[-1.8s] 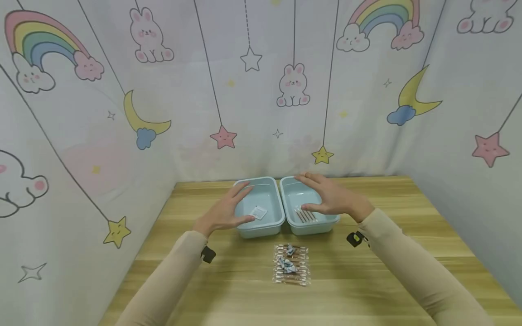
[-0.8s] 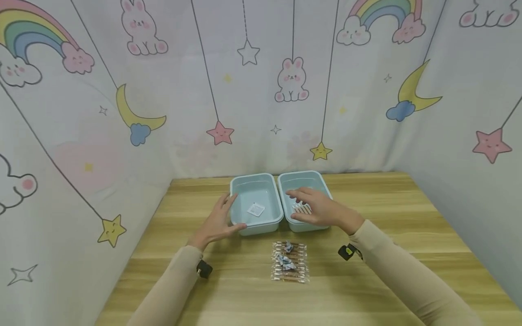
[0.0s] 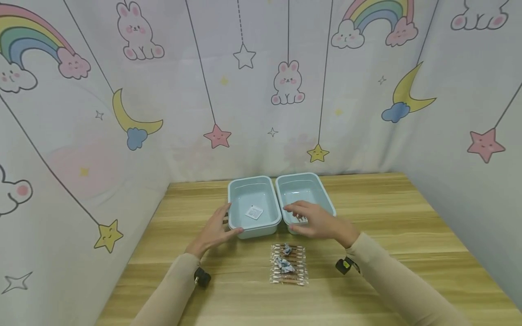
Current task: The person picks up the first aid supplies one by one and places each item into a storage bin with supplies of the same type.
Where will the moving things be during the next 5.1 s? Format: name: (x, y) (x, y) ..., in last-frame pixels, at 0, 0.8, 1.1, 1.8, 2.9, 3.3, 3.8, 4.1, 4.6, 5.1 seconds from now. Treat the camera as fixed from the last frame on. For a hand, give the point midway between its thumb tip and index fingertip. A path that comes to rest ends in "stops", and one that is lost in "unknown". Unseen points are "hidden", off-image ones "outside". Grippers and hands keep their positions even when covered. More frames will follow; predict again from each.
right hand: (282, 217) (281, 229) (280, 231) (281, 240) (280, 245) (280, 248) stops

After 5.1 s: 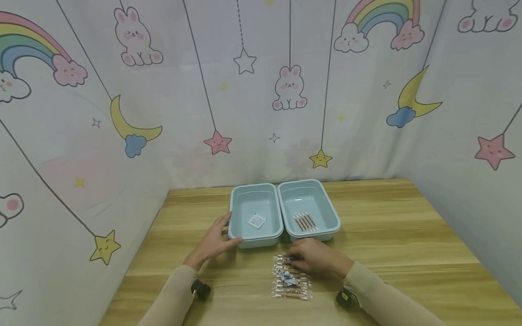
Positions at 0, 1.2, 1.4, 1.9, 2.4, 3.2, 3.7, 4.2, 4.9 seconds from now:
crumpled blue-and-white wipe packet: (290, 260) (287, 253) (287, 251) (283, 244) (280, 233) (275, 218) (273, 212) (272, 208) (242, 227)
right hand: (284, 259) (282, 253) (281, 250) (278, 244) (274, 235) (270, 219) (269, 213) stops

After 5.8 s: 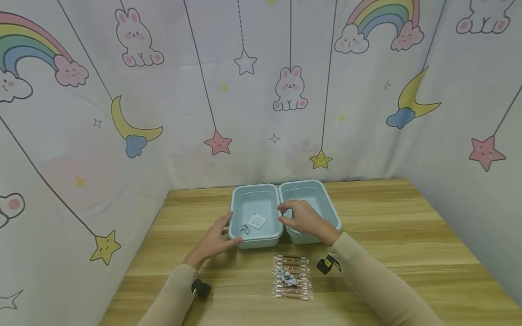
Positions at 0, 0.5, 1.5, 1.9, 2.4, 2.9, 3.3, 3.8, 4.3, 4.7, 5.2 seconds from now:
right hand: (273, 213) (273, 214) (274, 219) (275, 221) (276, 225) (277, 231) (277, 241) (276, 248) (276, 252) (276, 254) (276, 258)

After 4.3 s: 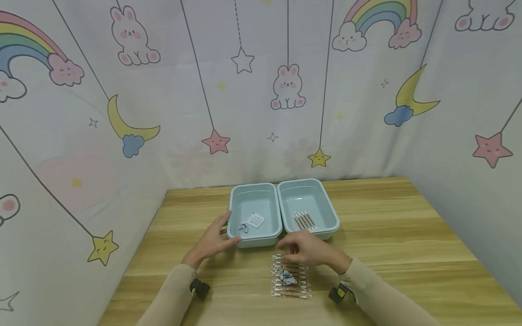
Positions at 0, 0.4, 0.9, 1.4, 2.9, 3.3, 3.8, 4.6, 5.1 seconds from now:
right hand: (275, 251) (275, 253) (274, 257) (274, 261) (275, 275) (275, 276) (275, 276) (277, 274) (278, 268)

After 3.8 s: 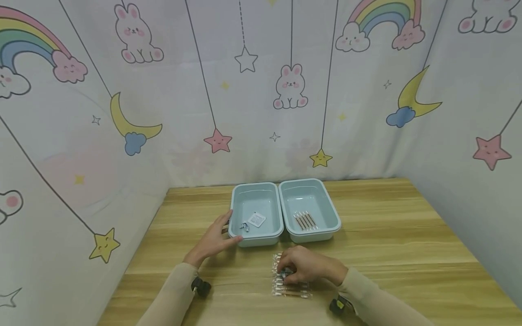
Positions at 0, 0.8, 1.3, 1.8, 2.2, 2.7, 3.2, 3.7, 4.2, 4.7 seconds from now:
crumpled blue-and-white wipe packet: (285, 273) (286, 274) (286, 270) (286, 264) (287, 261) (286, 257) (287, 255) (286, 253) (286, 249) (283, 241)
crumpled blue-and-white wipe packet: hidden (292, 281) (292, 277) (291, 271) (291, 267) (290, 262) (295, 272) stops
right hand: (277, 275) (279, 273) (279, 267) (280, 261) (280, 259) (279, 253) (279, 250) (279, 245) (279, 241) (276, 233)

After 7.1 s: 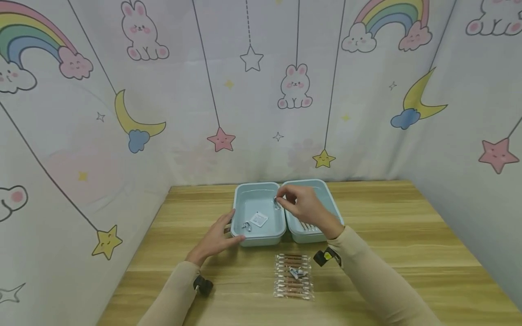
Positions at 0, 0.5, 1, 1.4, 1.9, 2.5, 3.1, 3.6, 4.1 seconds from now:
crumpled blue-and-white wipe packet: (277, 204) (250, 215) stops
right hand: (272, 198) (272, 210) (274, 211) (275, 212) (275, 214) (277, 222) (282, 226) (286, 231) (287, 236)

